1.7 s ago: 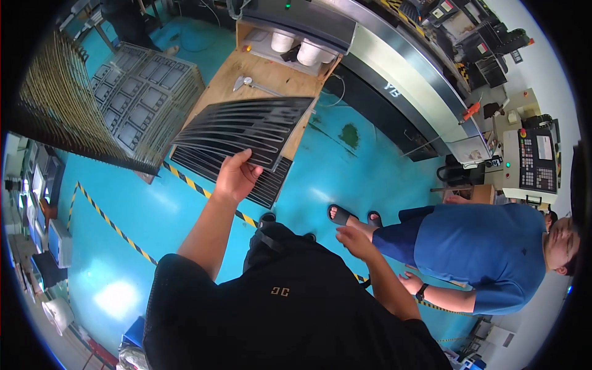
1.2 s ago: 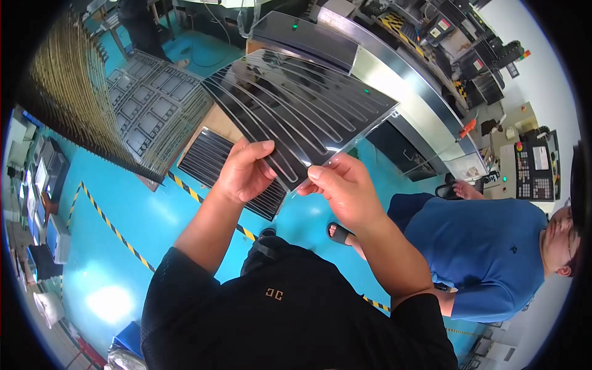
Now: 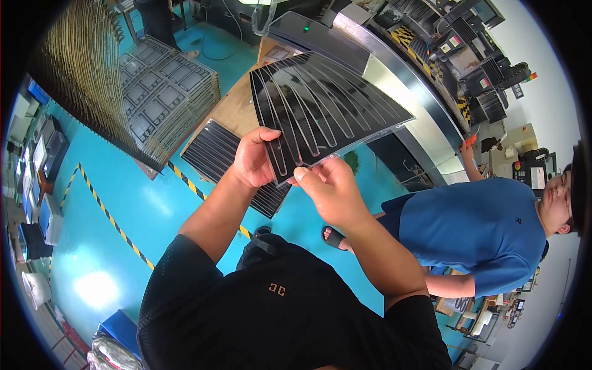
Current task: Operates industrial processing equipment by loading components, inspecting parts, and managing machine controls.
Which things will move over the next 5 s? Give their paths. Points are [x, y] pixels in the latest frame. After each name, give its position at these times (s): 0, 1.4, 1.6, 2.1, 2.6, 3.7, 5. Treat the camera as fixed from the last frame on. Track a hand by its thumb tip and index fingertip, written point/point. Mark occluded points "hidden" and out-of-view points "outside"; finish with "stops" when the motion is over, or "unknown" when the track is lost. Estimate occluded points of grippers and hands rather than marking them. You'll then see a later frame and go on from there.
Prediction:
glossy black panel with long oval cut lines: [319, 109] [287, 89] [285, 90] [285, 97] [285, 97] [280, 135] [267, 138]
left hand: [274, 127]/[307, 130] [268, 131]/[281, 113] [267, 131]/[281, 113] [266, 132]/[279, 115] [263, 134]/[278, 115] [224, 145]/[233, 130] [189, 134]/[195, 119]
right hand: [299, 171]/[293, 165] [303, 175]/[292, 170] [303, 176]/[289, 167] [300, 175]/[287, 166] [295, 177]/[283, 171] [342, 235]/[336, 225] [348, 213]/[344, 210]

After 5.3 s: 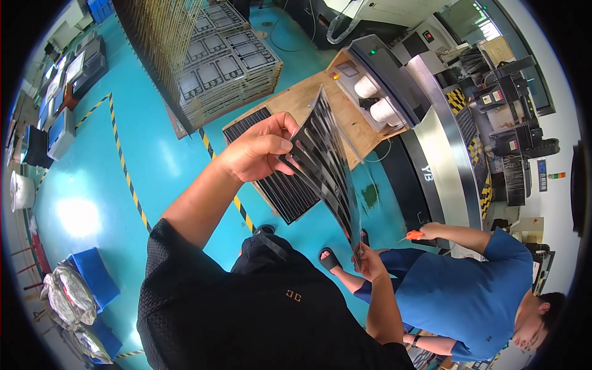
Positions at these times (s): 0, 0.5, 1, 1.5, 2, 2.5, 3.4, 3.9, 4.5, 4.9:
glossy black panel with long oval cut lines: [328, 166] [339, 166] [359, 169] [365, 165] [364, 163] [362, 158] [360, 159] [357, 158] [348, 154] [350, 160]
left hand: [288, 146]/[295, 132] [297, 157]/[306, 139] [297, 170]/[310, 148] [297, 174]/[311, 159] [300, 167]/[316, 148] [296, 136]/[305, 127] [300, 156]/[308, 129] [294, 152]/[303, 130] [294, 142]/[304, 115] [306, 156]/[311, 129]
right hand: [363, 255]/[358, 249] [364, 246]/[363, 233] [377, 236]/[375, 233] [385, 241]/[386, 233] [382, 241]/[381, 237] [381, 241]/[383, 233] [382, 240]/[384, 231] [378, 237]/[375, 231] [370, 232]/[369, 229] [368, 209]/[377, 193]

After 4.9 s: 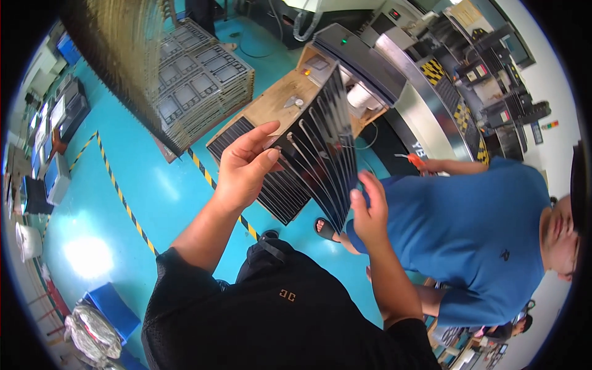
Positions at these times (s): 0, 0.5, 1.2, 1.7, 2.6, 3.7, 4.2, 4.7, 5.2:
glossy black panel with long oval cut lines: [324, 148] [339, 144] [347, 151] [351, 150] [354, 154] [355, 153] [360, 151] [357, 152] [368, 149]
left hand: [275, 152]/[276, 125] [318, 173]/[320, 151] [339, 178]/[340, 156] [340, 181]/[341, 156] [344, 181]/[347, 160] [341, 180]/[343, 159] [340, 183]/[343, 160] [338, 184]/[341, 163] [329, 185]/[334, 164]
right hand: [355, 193]/[361, 176] [328, 180]/[333, 164] [347, 168]/[348, 168] [347, 180]/[349, 171] [351, 169]/[351, 169] [350, 182]/[350, 172] [351, 186]/[352, 175] [349, 186]/[350, 177] [346, 194]/[348, 181]

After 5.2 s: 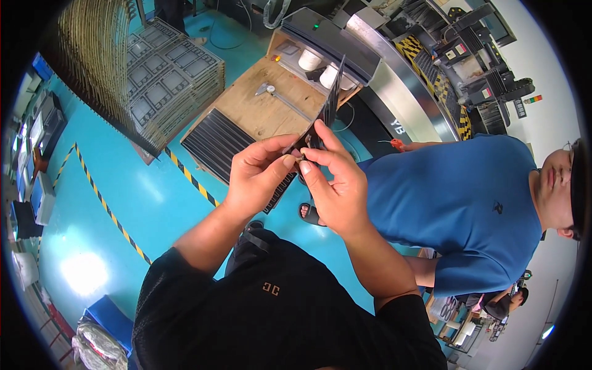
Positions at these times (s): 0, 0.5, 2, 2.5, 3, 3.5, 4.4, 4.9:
glossy black panel with long oval cut lines: [326, 116] [332, 117] [312, 145] [312, 145] [272, 175] [242, 154] [245, 162] [245, 162]
left hand: [287, 159]/[291, 137] [278, 167]/[284, 145] [268, 207]/[271, 189] [269, 202]/[271, 184] [215, 167]/[217, 158] [173, 139]/[175, 133] [215, 198]/[211, 186] [258, 223]/[273, 202]
right hand: [305, 167]/[306, 152] [296, 173]/[297, 161] [279, 210]/[282, 203] [282, 206]/[286, 198] [323, 215]/[328, 197] [327, 266]/[330, 260] [331, 275]/[331, 275] [332, 279]/[332, 278]

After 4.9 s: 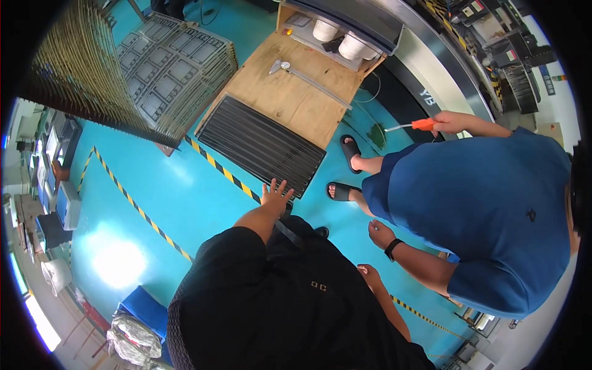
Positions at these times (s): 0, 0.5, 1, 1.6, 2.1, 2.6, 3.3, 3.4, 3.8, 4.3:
left hand: [278, 213]/[293, 189] [280, 225]/[278, 208] [319, 256]/[310, 255] [365, 277]/[359, 272] [432, 275]/[429, 272] [441, 307]/[439, 304] [458, 323]/[457, 321] [460, 324]/[458, 322] [461, 327]/[460, 326] [467, 331]/[466, 330]
right hand: [358, 268]/[358, 266] [350, 273]/[350, 272] [366, 299]/[363, 301] [384, 319]/[381, 316] [369, 340]/[364, 340] [391, 347]/[387, 347] [416, 354]/[413, 356] [416, 354]/[413, 355] [442, 357]/[438, 358] [442, 357]/[440, 357]

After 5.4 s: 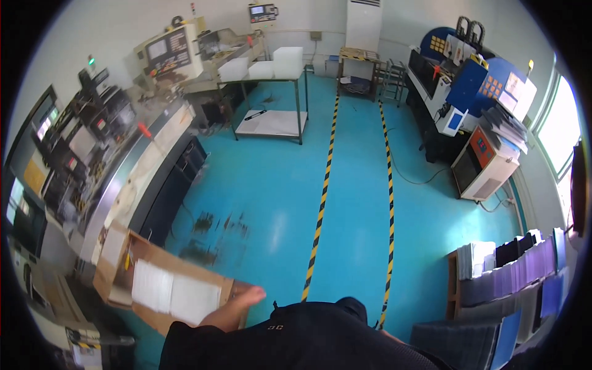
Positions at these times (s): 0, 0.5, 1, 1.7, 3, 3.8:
orange air blow gun: [250, 41] [250, 41] [250, 41] [250, 41] [250, 41] [228, 31]
left hand: [266, 294]/[265, 295] [299, 204]/[297, 207] [313, 123]/[312, 125] [325, 89]/[324, 93] [259, 51]/[258, 53] [234, 43]/[233, 45]
right hand: [370, 343]/[372, 342] [392, 200]/[394, 202] [392, 173]/[390, 176] [364, 73]/[364, 76] [255, 42]/[254, 41] [233, 35]/[231, 35]

